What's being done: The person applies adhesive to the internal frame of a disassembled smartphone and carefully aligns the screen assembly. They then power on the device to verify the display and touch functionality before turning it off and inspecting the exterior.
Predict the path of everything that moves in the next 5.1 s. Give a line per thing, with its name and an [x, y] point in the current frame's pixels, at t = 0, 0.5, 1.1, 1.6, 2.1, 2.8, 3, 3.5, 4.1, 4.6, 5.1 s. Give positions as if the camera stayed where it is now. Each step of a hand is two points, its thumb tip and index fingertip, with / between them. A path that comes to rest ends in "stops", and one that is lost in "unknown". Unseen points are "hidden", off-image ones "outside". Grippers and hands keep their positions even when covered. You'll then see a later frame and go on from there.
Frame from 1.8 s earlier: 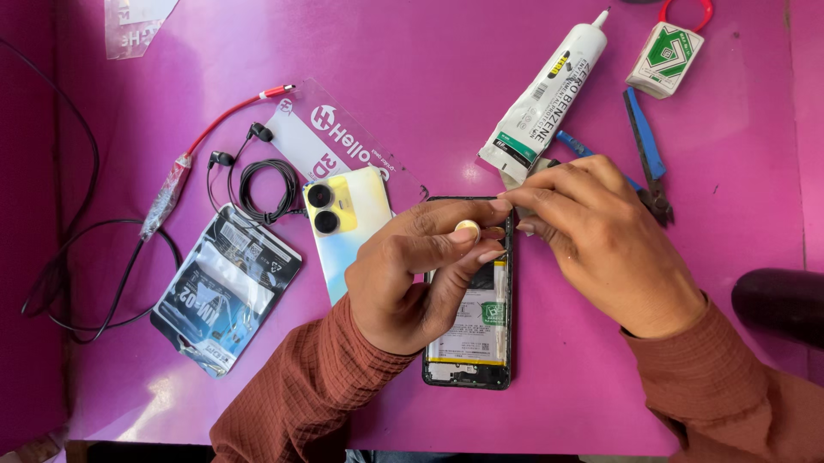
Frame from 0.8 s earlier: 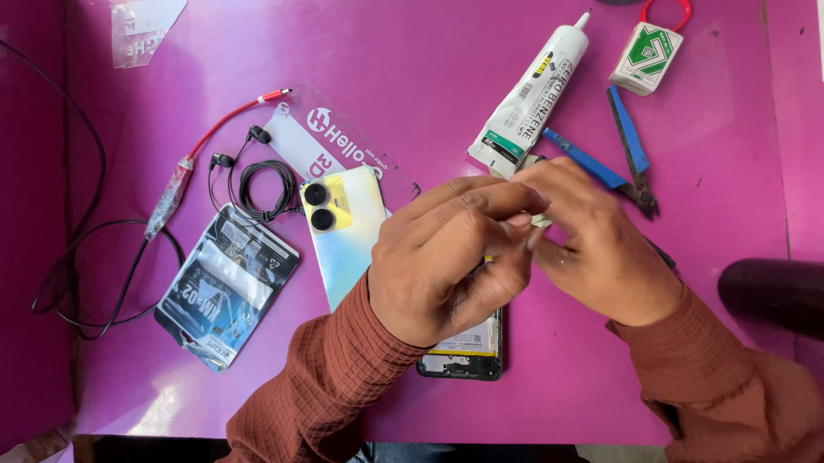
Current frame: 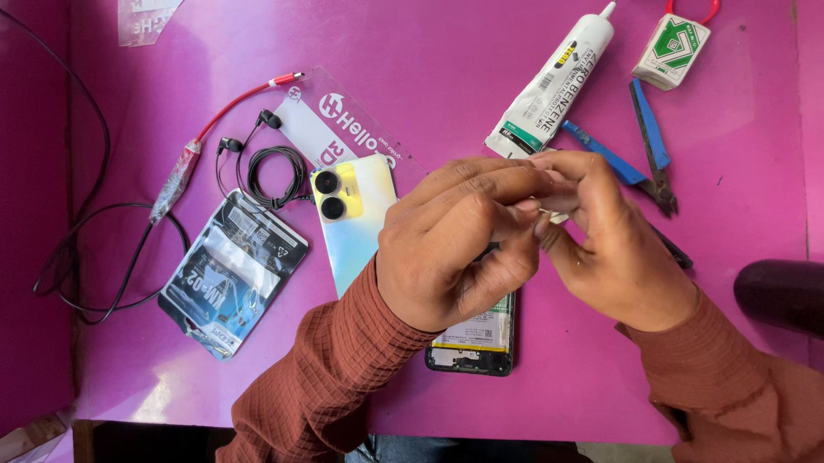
small orange precision screwdriver: hidden hidden hidden hidden hidden hidden hidden hidden [497, 192] [472, 186] [461, 179]
left hand: [536, 213]/[509, 226] [534, 209]/[508, 223] [528, 203]/[501, 215] [533, 217]/[507, 227] [540, 231]/[549, 199] [527, 219]/[524, 188] [543, 224]/[515, 185] [534, 220]/[512, 190] [533, 205]/[480, 185] [518, 195]/[453, 181] [501, 184]/[434, 167]
right hand: [526, 227]/[539, 172] [510, 229]/[550, 169] [519, 216]/[556, 164] [528, 221]/[533, 178] [534, 206]/[555, 168] [556, 207]/[526, 169] [553, 212]/[519, 173] [540, 215]/[520, 188] [543, 216]/[522, 196] [556, 211]/[526, 192] [552, 216]/[517, 197]

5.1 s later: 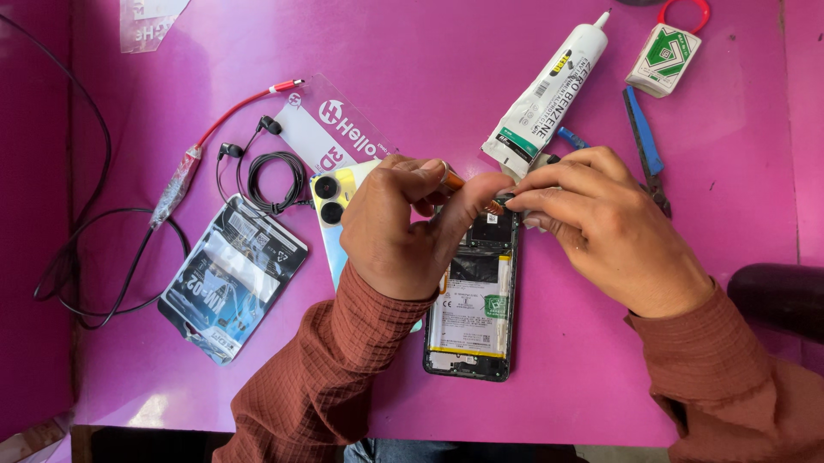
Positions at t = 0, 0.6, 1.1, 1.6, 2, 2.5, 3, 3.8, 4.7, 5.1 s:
small orange precision screwdriver: [460, 185] [456, 183] [455, 184] [462, 180] [468, 186] [516, 173] [526, 168] [529, 167] [531, 168] [527, 162]
left hand: [498, 190]/[435, 173] [492, 178]/[425, 167] [493, 180]/[426, 166] [494, 187]/[438, 168] [503, 197]/[449, 177] [514, 194]/[510, 166] [492, 186]/[515, 165] [523, 191]/[532, 151] [544, 191]/[529, 161] [542, 188]/[525, 152]
right hand: [547, 223]/[513, 204] [518, 231]/[527, 215] [546, 208]/[557, 204] [532, 261]/[545, 240] [552, 224]/[541, 207] [517, 230]/[533, 200] [519, 227]/[525, 197] [518, 226]/[532, 205] [531, 222]/[539, 210] [520, 226]/[533, 205]

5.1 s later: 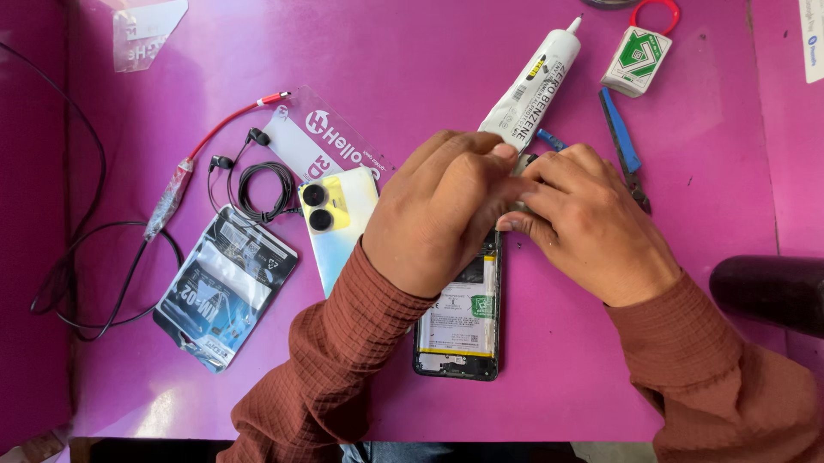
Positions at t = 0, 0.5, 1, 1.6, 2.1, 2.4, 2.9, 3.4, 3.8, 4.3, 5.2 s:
small orange precision screwdriver: [505, 165] [499, 171] [511, 169] [496, 173] [499, 169] [490, 173] [493, 173] [500, 177] [502, 173] [495, 173] [482, 174]
left hand: [521, 190]/[501, 155] [520, 192]/[494, 166] [507, 196]/[509, 162] [513, 191]/[491, 153] [497, 186]/[499, 132] [512, 192]/[488, 145] [504, 181]/[490, 155] [521, 209]/[498, 160] [511, 196]/[489, 167] [519, 199]/[504, 164] [502, 196]/[474, 163]

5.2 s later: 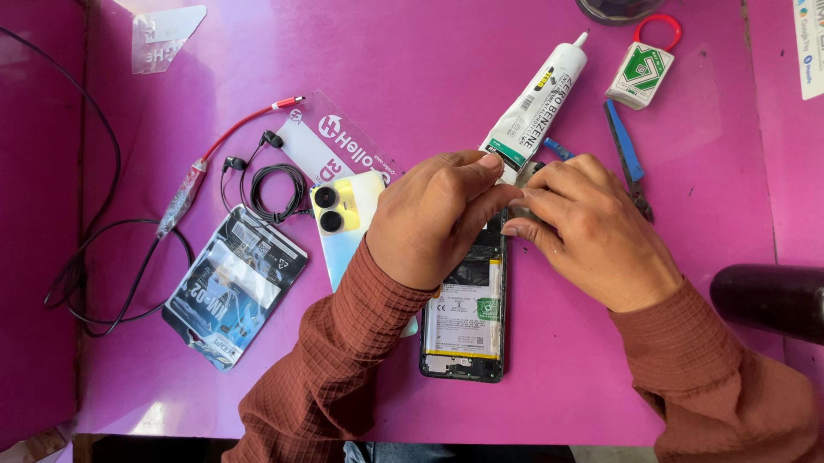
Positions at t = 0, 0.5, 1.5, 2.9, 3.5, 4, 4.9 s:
left hand: [512, 199]/[486, 166] [508, 195]/[485, 164] [503, 179]/[487, 154] [495, 181]/[480, 151] [503, 195]/[485, 167] stops

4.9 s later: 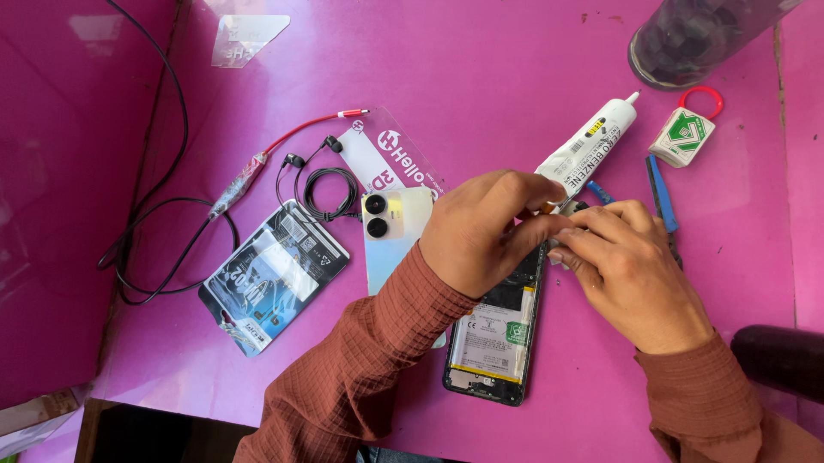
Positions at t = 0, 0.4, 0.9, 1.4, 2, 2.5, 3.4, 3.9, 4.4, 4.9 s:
small orange precision screwdriver: [546, 210] [484, 178] [498, 190] [527, 202] [509, 196] [516, 204] [518, 208] [506, 198] [521, 203] [516, 199]
left hand: [556, 220]/[548, 190] [508, 183]/[475, 149] [522, 199]/[492, 166] [532, 217]/[519, 200] [520, 201]/[491, 187] [501, 210]/[544, 161] [529, 213]/[541, 164] [527, 205]/[531, 151] [531, 207]/[546, 149] [534, 214]/[543, 149]
right hand: [558, 257]/[558, 239] [557, 249]/[548, 226] [550, 259]/[546, 226] [549, 256]/[547, 227] [548, 257]/[546, 225] [548, 256]/[544, 225] [545, 253]/[556, 227] [548, 255]/[546, 226] stops

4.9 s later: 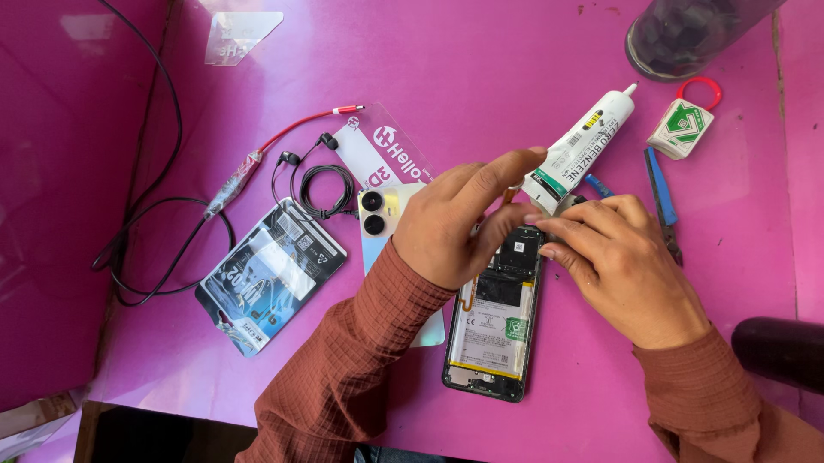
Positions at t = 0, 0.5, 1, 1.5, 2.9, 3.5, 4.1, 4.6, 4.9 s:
small orange precision screwdriver: [509, 197] [507, 195] [470, 177] [480, 183] [475, 187] [476, 188] [477, 190] hidden hidden
left hand: [527, 211]/[534, 145] [529, 205]/[529, 146] [493, 181]/[480, 123] [501, 188]/[502, 130] [492, 192]/[498, 146] [493, 211]/[540, 166] [500, 207]/[503, 149] [506, 206]/[526, 151] [494, 205]/[519, 154]

